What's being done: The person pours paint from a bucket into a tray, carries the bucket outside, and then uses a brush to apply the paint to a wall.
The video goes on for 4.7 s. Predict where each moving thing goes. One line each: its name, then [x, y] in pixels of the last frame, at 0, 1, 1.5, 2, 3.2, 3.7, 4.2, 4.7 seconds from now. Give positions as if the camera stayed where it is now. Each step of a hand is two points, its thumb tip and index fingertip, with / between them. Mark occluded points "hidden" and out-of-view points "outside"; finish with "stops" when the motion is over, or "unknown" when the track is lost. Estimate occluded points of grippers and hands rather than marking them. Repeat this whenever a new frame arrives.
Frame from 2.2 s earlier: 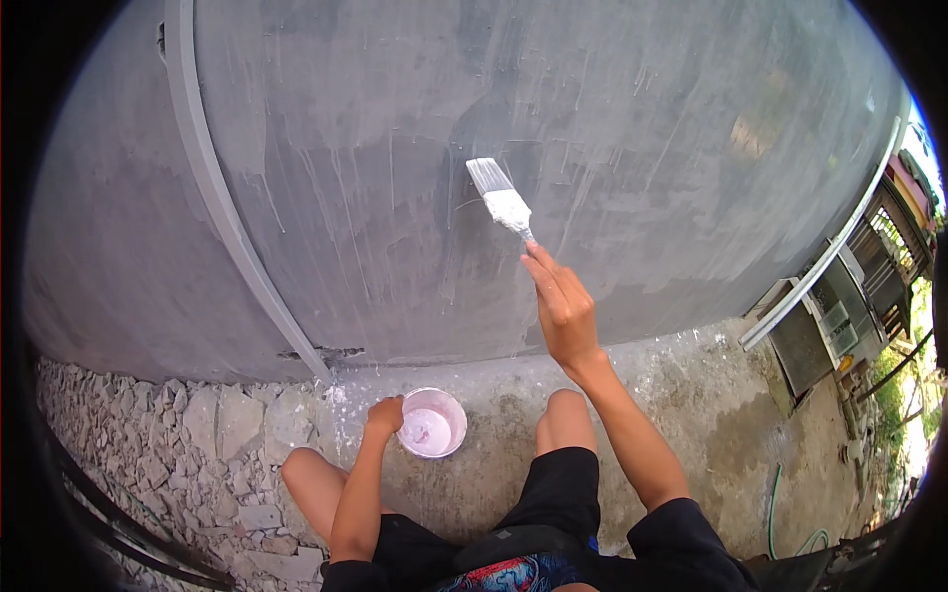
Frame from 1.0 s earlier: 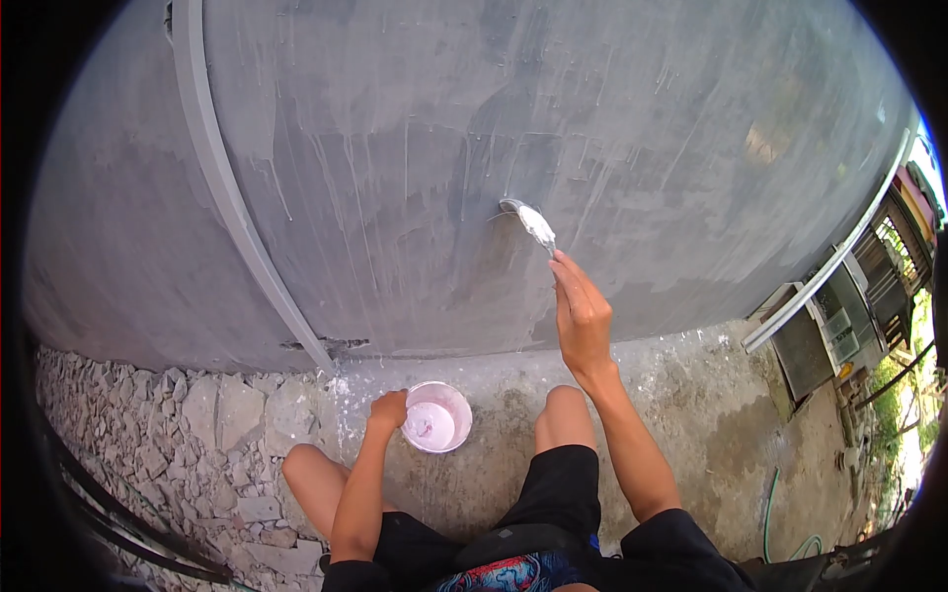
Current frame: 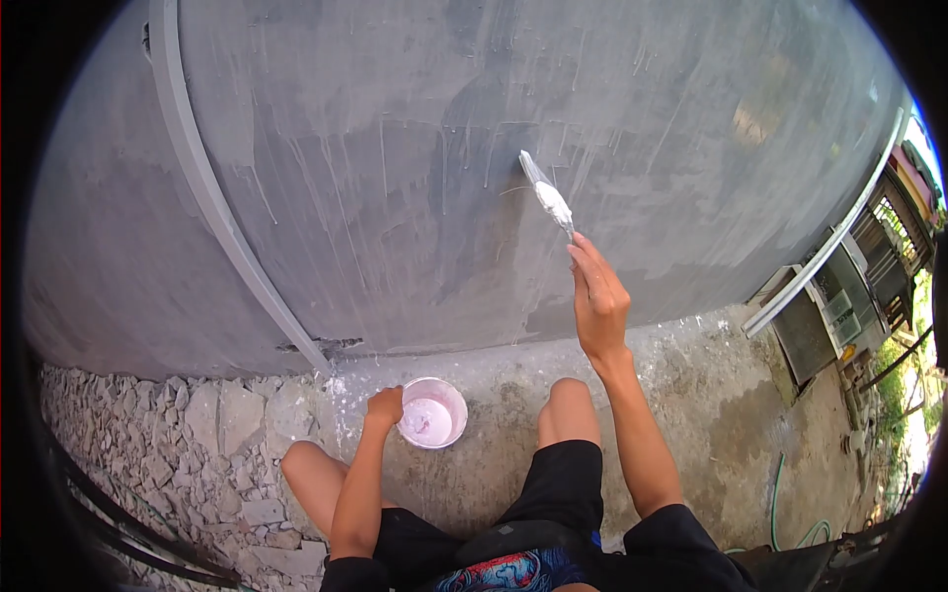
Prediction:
paint-covered brush: [551, 200] [530, 257] [487, 304] [454, 294] [468, 411] [456, 432] [470, 433] [476, 422]
small paint bucket: [431, 413] [431, 412] [431, 414] [435, 415] [440, 421] [447, 425] [446, 425] [438, 421]
left hand: [395, 404]/[398, 394] [395, 402]/[397, 394] [400, 407]/[398, 392] [407, 408]/[404, 396] [415, 420]/[410, 398] [424, 427]/[421, 403] [424, 424]/[423, 401] [411, 420]/[406, 407]
right hand: [578, 272]/[573, 246] [565, 314]/[554, 281] [518, 362]/[503, 326] [496, 338]/[477, 308] [510, 424]/[496, 410] [487, 446]/[467, 436] [494, 448]/[490, 440] [510, 437]/[508, 430]

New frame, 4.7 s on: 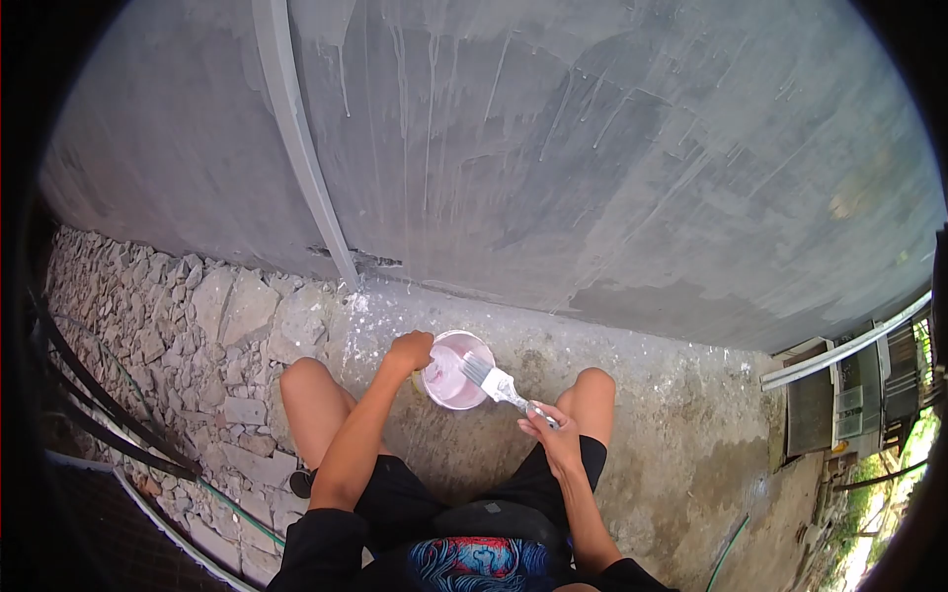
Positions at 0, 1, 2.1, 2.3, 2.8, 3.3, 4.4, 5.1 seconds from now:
paint-covered brush: [501, 386] outside [659, 27] outside [492, 224] [538, 116] [479, 171] [466, 179]
left hand: [430, 362]/[428, 346] [416, 349]/[418, 344] stops
right hand: [531, 413]/[529, 404] [655, 42]/[660, 10] [693, 75]/[697, 48] [758, 9]/outside [513, 280]/[494, 266] [564, 155]/[559, 131] [510, 214]/[492, 199] [486, 245]/[468, 234]

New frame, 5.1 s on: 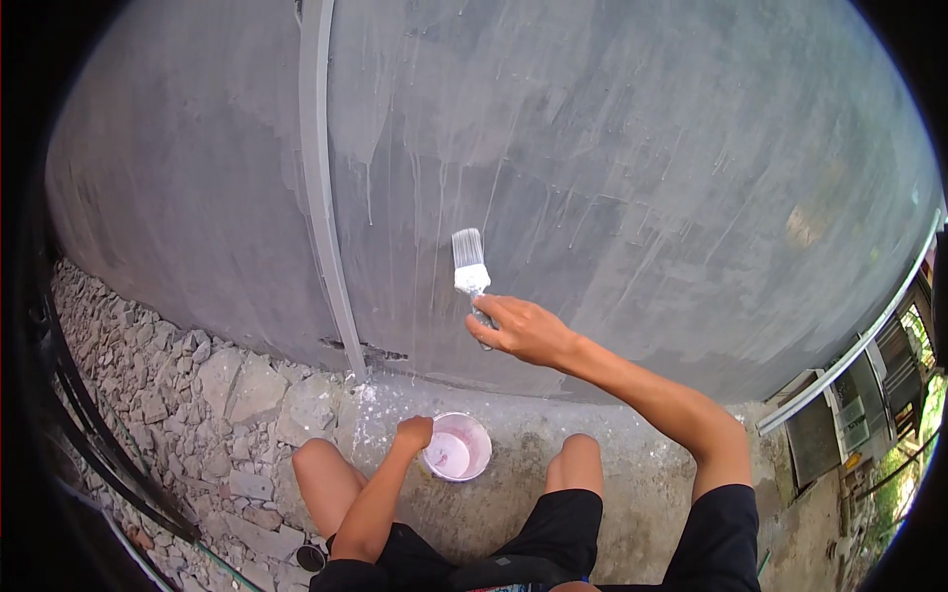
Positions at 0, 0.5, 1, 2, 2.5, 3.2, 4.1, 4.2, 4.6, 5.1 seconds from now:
paint-covered brush: [472, 278] [512, 183] [529, 226] [550, 277] [635, 174] [563, 289] [573, 270] [613, 218] [534, 310] [472, 451]
right hand: [490, 330]/[477, 321] [541, 228]/[523, 206] [550, 282]/[537, 270] [569, 328]/[556, 319] [650, 218]/[651, 199] [584, 323]/[577, 310] [593, 309]/[590, 294] [622, 270]/[627, 254] [558, 354]/[547, 343] [502, 461]/[493, 450]

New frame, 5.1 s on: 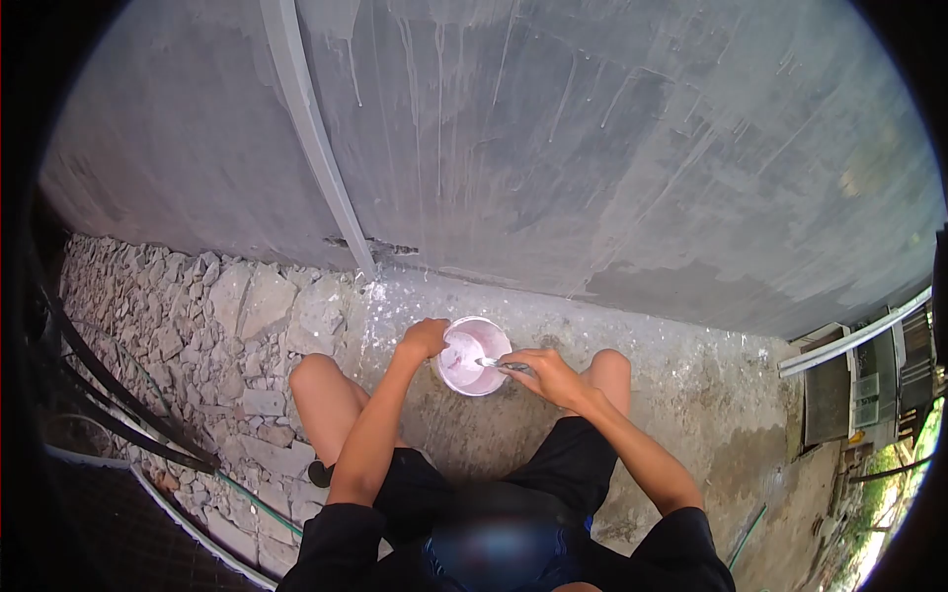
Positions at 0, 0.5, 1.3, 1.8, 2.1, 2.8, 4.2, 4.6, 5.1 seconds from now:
paint-covered brush: [478, 361] [490, 378] [521, 347] [500, 196] [474, 118] [448, 193] [419, 144] [407, 13] [411, 231]
small paint bucket: [474, 357] [484, 374] [470, 357] [468, 351] [468, 352] [469, 351] [470, 352] [469, 351] [455, 314]
left hand: [447, 346]/[446, 327] [464, 363]/[470, 340] [440, 350]/[441, 328] [435, 334]/[441, 330] [434, 337]/[439, 333] [435, 333]/[439, 333] [439, 338]/[440, 331] [440, 336]/[444, 332] [427, 320]/[429, 302]
right hand: [513, 374]/[502, 361] [506, 403]/[490, 389] [567, 350]/[569, 344] [537, 223]/[538, 204] [512, 134]/[508, 112] [479, 248]/[459, 238] [453, 177]/[433, 158] [445, 90]/[419, 68] [435, 245]/[420, 228]

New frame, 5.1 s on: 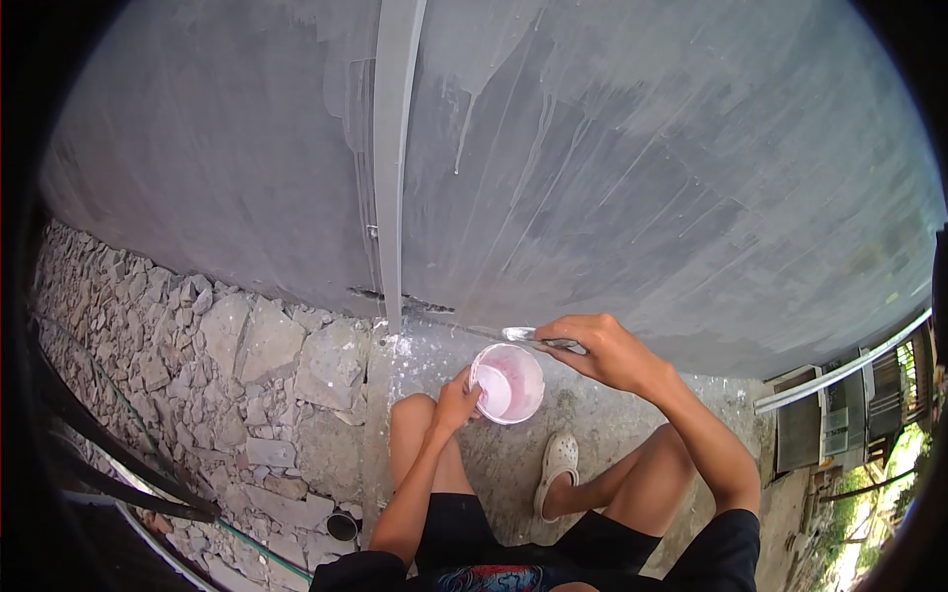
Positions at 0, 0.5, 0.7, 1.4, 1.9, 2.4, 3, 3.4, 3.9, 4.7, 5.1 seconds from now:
paint-covered brush: [527, 336] [465, 382] [460, 382] [486, 367] [531, 282] [698, 57] [491, 277] [578, 123] [517, 188] [611, 50] [493, 196]
small paint bucket: [505, 383] [454, 360] [453, 365] [463, 345] [428, 395] [415, 398] stops
left hand: [478, 389]/[477, 369] [426, 383]/[413, 356] [416, 385]/[403, 363] [429, 375]/[415, 350] [397, 407]/[388, 394] [423, 413]/[375, 379] [435, 438]/[382, 374] stops
right hand: [554, 353]/[541, 336] [508, 409]/[480, 403] [502, 411]/[474, 405] [539, 410]/[510, 394] [572, 336]/[567, 306] [743, 137]/[763, 106] [529, 338]/[514, 323] [618, 188]/[619, 155] [546, 282]/[530, 266] [666, 131]/[659, 91] [524, 286]/[509, 272]

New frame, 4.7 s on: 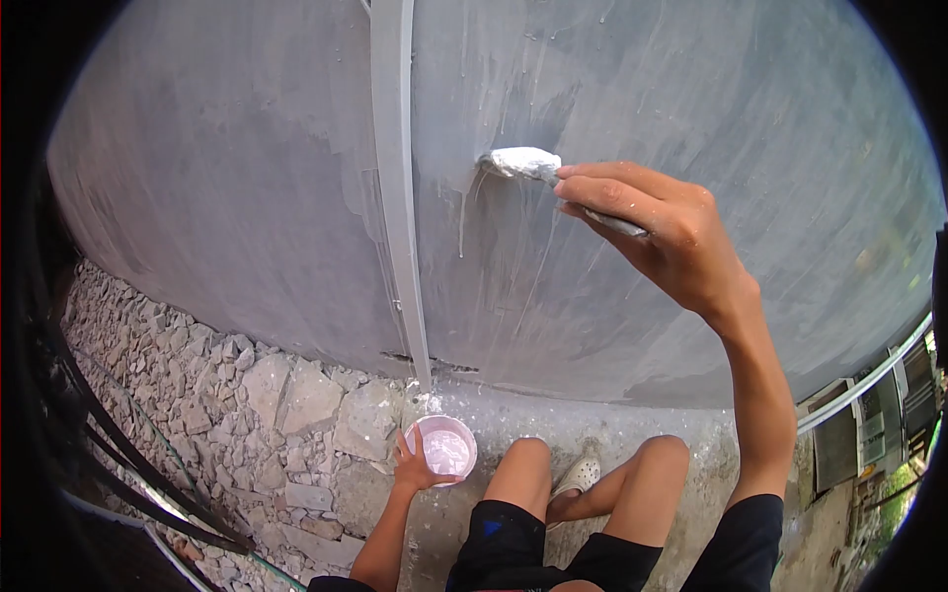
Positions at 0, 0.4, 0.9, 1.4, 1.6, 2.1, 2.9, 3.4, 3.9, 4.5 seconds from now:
paint-covered brush: [533, 166] [482, 278] [499, 198] [472, 341] [486, 312] [481, 328] [466, 327] [497, 337] [570, 357] [547, 352]
right hand: [590, 220]/[571, 194] [514, 349]/[499, 339] [546, 279]/[524, 251] [496, 390]/[478, 380] [514, 363]/[497, 347] [499, 387]/[483, 379] [485, 388]/[467, 377] [525, 401]/[515, 393] [562, 412]/[561, 408] [556, 410]/[550, 403]

